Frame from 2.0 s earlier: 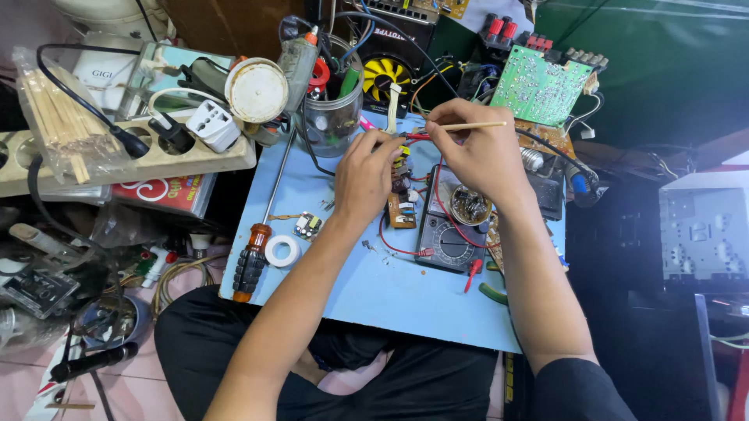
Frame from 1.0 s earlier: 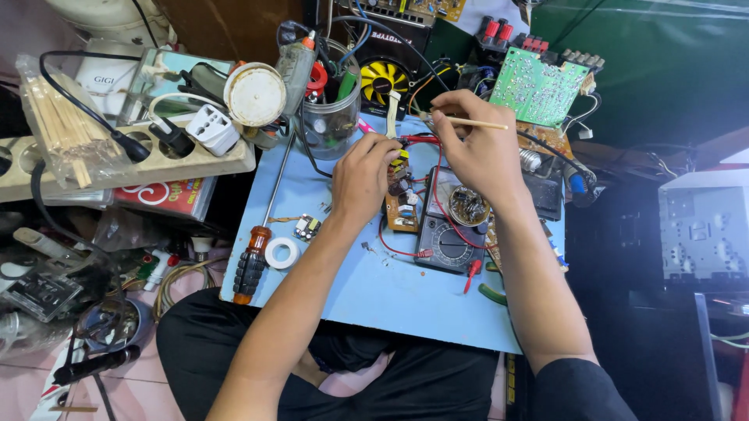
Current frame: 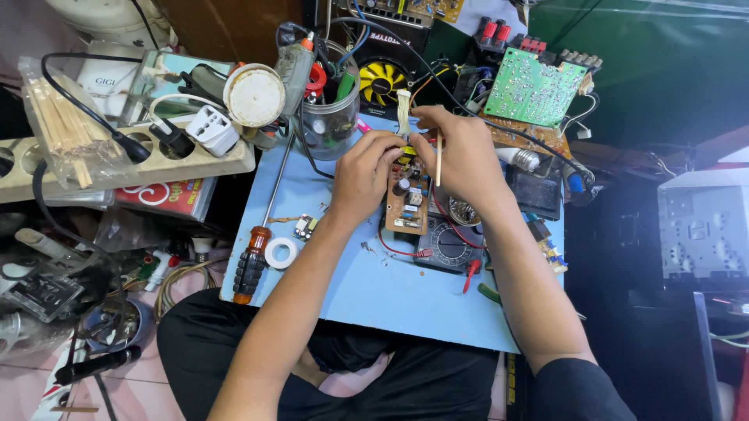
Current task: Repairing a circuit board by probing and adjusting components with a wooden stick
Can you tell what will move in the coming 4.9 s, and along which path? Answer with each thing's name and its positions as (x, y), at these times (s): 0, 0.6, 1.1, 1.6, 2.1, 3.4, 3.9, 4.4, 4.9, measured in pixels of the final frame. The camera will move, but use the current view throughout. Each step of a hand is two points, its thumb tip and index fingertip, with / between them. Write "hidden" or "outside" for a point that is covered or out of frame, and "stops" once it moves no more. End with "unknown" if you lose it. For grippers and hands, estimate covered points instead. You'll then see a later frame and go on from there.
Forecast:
brown circuit board with yellow transformer: (408, 179) (404, 176) (402, 174) (397, 171) stops
wooden stick: (439, 154) (440, 152) (440, 151) (444, 150) (443, 149) (449, 147) stops
left hand: (398, 145)/(405, 144) (392, 139)/(398, 136) (386, 135)/(394, 131) (382, 132)/(390, 129) (382, 133)/(389, 128) (382, 131)/(389, 127) (380, 129)/(386, 122) (383, 131)/(391, 125) (384, 131)/(392, 127)

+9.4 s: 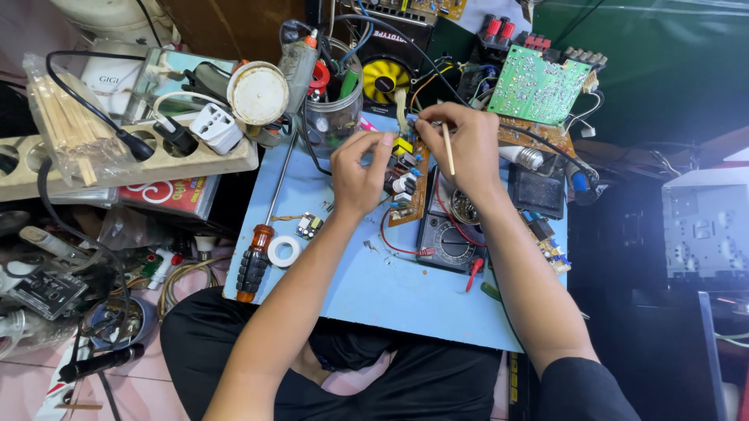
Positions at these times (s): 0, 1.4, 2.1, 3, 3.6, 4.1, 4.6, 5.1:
brown circuit board with yellow transformer: (406, 173) (408, 171) (404, 179) (400, 160) (403, 159) stops
wooden stick: (448, 146) (450, 148) (441, 150) (442, 148) (460, 144) (533, 79) (493, 97) (477, 113)
left hand: (388, 135)/(396, 137) (388, 140)/(397, 130) (374, 132)/(390, 144) (400, 137)/(386, 117) (402, 136)/(385, 120) (414, 145)/(395, 129) stops
right hand: (418, 124)/(419, 117) (420, 116)/(422, 108) (413, 130)/(414, 125) (417, 109)/(416, 106) (428, 115)/(421, 107) (470, 85)/(477, 70) (427, 111)/(431, 113) (418, 116)/(416, 114)

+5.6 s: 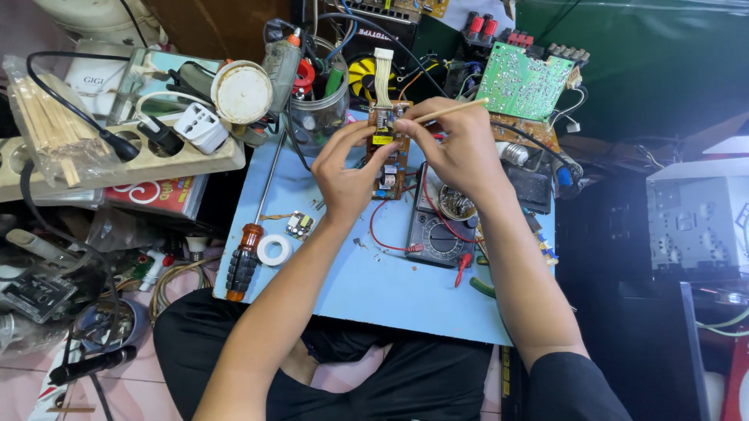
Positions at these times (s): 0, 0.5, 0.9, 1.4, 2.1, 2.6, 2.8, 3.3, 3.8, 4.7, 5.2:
brown circuit board with yellow transformer: (387, 152) (391, 153) (392, 155) (394, 156) (393, 140) (399, 119) (406, 111) (416, 87) (414, 90) (419, 95) (425, 93)
wooden stick: (442, 112) (449, 107) (481, 71) (453, 88) (456, 102) (474, 94) (478, 92) (490, 92) (490, 90) (500, 83) (502, 83)
left hand: (398, 141)/(378, 125) (400, 144)/(378, 129) (399, 145)/(377, 130) (390, 138)/(371, 127) (401, 155)/(371, 108) (428, 180)/(377, 98) (421, 169)/(386, 104) (389, 136)/(373, 123) (386, 138)/(374, 128) (387, 141)/(388, 133) (400, 146)/(402, 138)
right hand: (397, 118)/(399, 122) (404, 119)/(406, 121) (429, 101)/(434, 100) (422, 136)/(424, 125) (406, 139)/(409, 118) (411, 119)/(426, 99) (417, 109)/(434, 91) (429, 97)/(451, 80) (427, 99)/(447, 89) (430, 94)/(425, 80) (439, 94)/(438, 78)

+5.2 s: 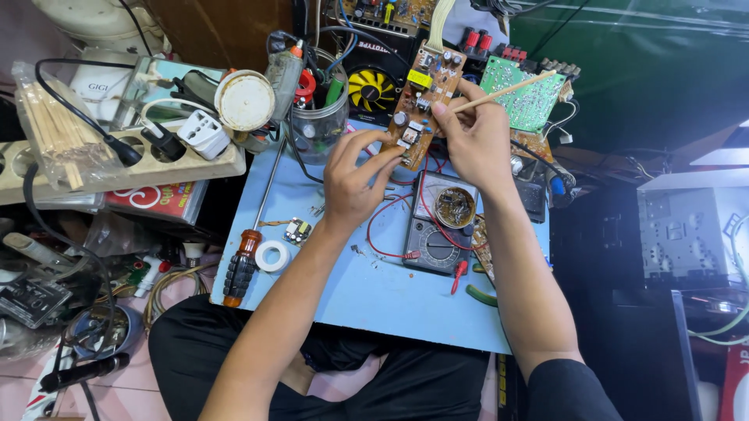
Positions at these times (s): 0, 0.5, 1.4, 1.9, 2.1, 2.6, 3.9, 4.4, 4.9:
brown circuit board with yellow transformer: (423, 103) (415, 112) (395, 130) (384, 146) stops
wooden stick: (496, 95) (479, 102) (450, 122) (434, 135) (433, 157) (487, 96) (449, 144) stops
left hand: (398, 154)/(400, 146) (402, 156)/(396, 159) (378, 143)/(365, 113) (383, 144)/(362, 123) (381, 142)/(362, 126) (380, 141)/(362, 127) (381, 144)/(365, 132) stops
right hand: (435, 105)/(435, 89) (427, 112)/(438, 88) (406, 131)/(413, 104) (394, 151)/(404, 124) (392, 154)/(401, 124) (430, 115)/(428, 106) (408, 121)/(402, 120) (403, 125)/(400, 127) (409, 121)/(401, 108)

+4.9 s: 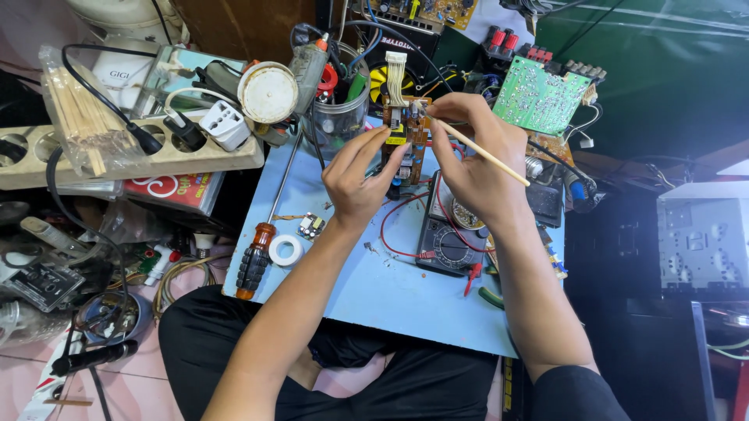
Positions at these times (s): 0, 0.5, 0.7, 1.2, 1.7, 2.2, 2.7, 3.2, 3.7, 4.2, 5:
brown circuit board with yellow transformer: (405, 145) (404, 152) (401, 152) (400, 155) (397, 154) (394, 150) stops
wooden stick: (476, 149) (492, 146) (489, 135) (499, 112) (486, 115) (477, 114) (485, 113) (470, 120) (486, 108) (475, 111) (475, 110)
right hand: (437, 119)/(431, 106) (440, 127)/(443, 105) (439, 128)/(443, 104) (447, 113)/(455, 95) (440, 114)/(445, 111) (432, 122)/(432, 114) (443, 112)/(443, 110) (428, 123)/(426, 120) (444, 109)/(444, 104) (430, 125)/(432, 113) (429, 119)/(433, 109)

